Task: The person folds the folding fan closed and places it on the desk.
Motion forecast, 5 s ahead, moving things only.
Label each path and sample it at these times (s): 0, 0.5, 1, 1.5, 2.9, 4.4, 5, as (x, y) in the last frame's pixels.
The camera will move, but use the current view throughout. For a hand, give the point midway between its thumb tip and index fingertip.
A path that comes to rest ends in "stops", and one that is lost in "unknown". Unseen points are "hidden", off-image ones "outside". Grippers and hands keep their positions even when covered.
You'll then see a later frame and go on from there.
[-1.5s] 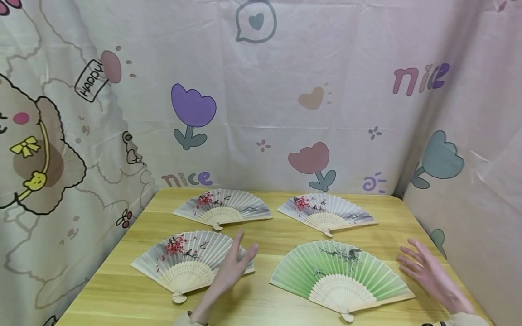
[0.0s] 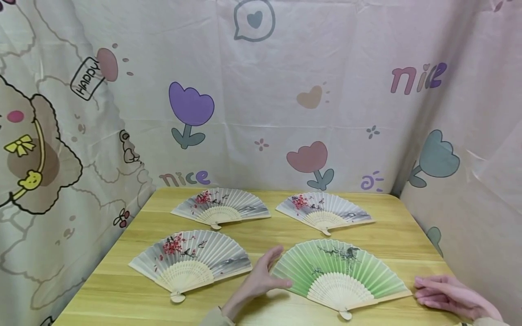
green folding fan: (338, 272) (338, 272) (338, 272) (337, 274) (336, 275) (337, 265) (337, 257)

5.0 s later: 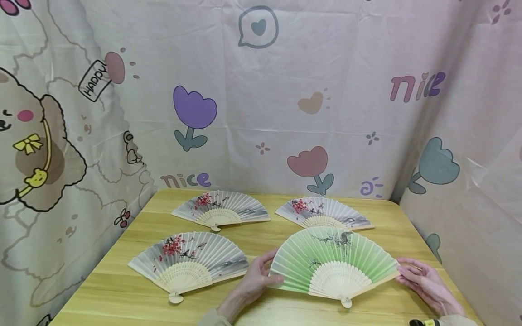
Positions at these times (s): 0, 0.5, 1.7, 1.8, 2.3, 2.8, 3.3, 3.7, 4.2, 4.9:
green folding fan: (335, 261) (334, 256) (332, 248) (332, 247) (331, 243) (329, 236) (325, 229) (323, 227) (313, 224) (302, 226)
left hand: (279, 269) (280, 270) (275, 262) (275, 262) (273, 260) (273, 256) (270, 255) (269, 251) (279, 251) (273, 246)
right hand: (398, 270) (398, 268) (388, 259) (385, 258) (374, 256) (360, 256) (345, 255) (342, 253) (331, 251) (318, 252)

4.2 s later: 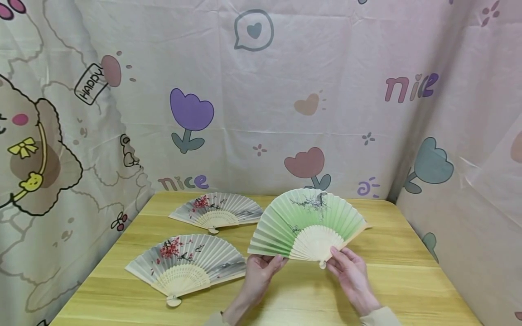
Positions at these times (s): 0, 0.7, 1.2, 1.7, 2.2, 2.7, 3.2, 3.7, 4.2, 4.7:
green folding fan: (310, 225) (300, 227) (296, 228) (293, 231) (292, 232) (291, 235) (291, 237) (291, 240) (291, 242) (290, 245)
left hand: (277, 252) (271, 247) (269, 247) (267, 247) (267, 244) (267, 248) (270, 250) stops
right hand: (328, 251) (315, 252) (312, 253) (309, 255) (306, 256) (304, 259) (304, 261) (303, 263) stops

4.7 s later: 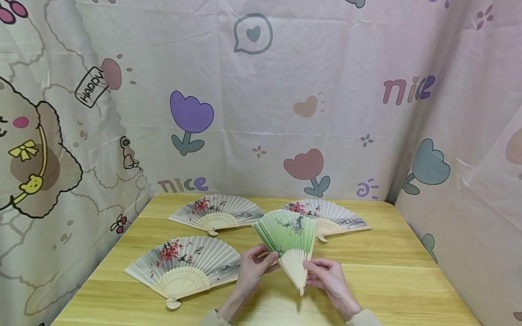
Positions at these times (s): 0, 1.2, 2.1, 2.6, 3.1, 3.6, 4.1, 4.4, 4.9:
green folding fan: (290, 246) (289, 249) (288, 251) (287, 254) (288, 255) (288, 255) stops
right hand: (300, 266) (297, 268) (294, 270) (293, 267) (292, 268) (290, 270) stops

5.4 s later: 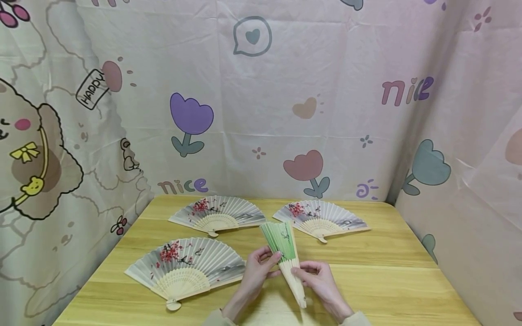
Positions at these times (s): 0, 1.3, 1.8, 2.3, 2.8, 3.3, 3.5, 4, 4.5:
green folding fan: (287, 260) (287, 262) (287, 264) (286, 266) (286, 268) (288, 272) (290, 269) (303, 268) (316, 270)
left hand: (276, 254) (276, 254) (275, 251) (275, 253) (277, 253) (280, 253) (283, 251) (294, 251) (302, 242)
right hand: (288, 272) (284, 275) (284, 278) (283, 282) (282, 287) (284, 293) (287, 290) (302, 285) (317, 287)

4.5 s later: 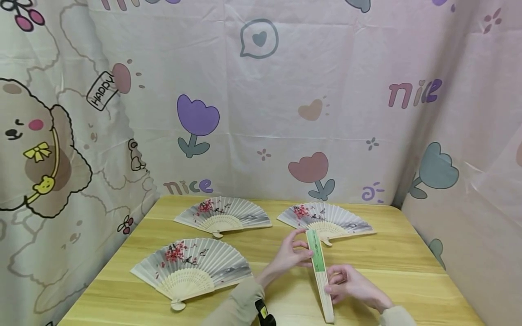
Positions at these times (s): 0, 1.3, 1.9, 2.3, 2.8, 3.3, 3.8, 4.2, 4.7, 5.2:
green folding fan: (321, 273) (338, 280) (339, 283) (342, 284) stops
left hand: (307, 244) (323, 249) (327, 251) (329, 257) stops
right hand: (322, 290) (342, 297) (344, 300) (346, 302) (346, 300) (347, 301) (347, 301) (348, 301) (347, 299) (345, 290)

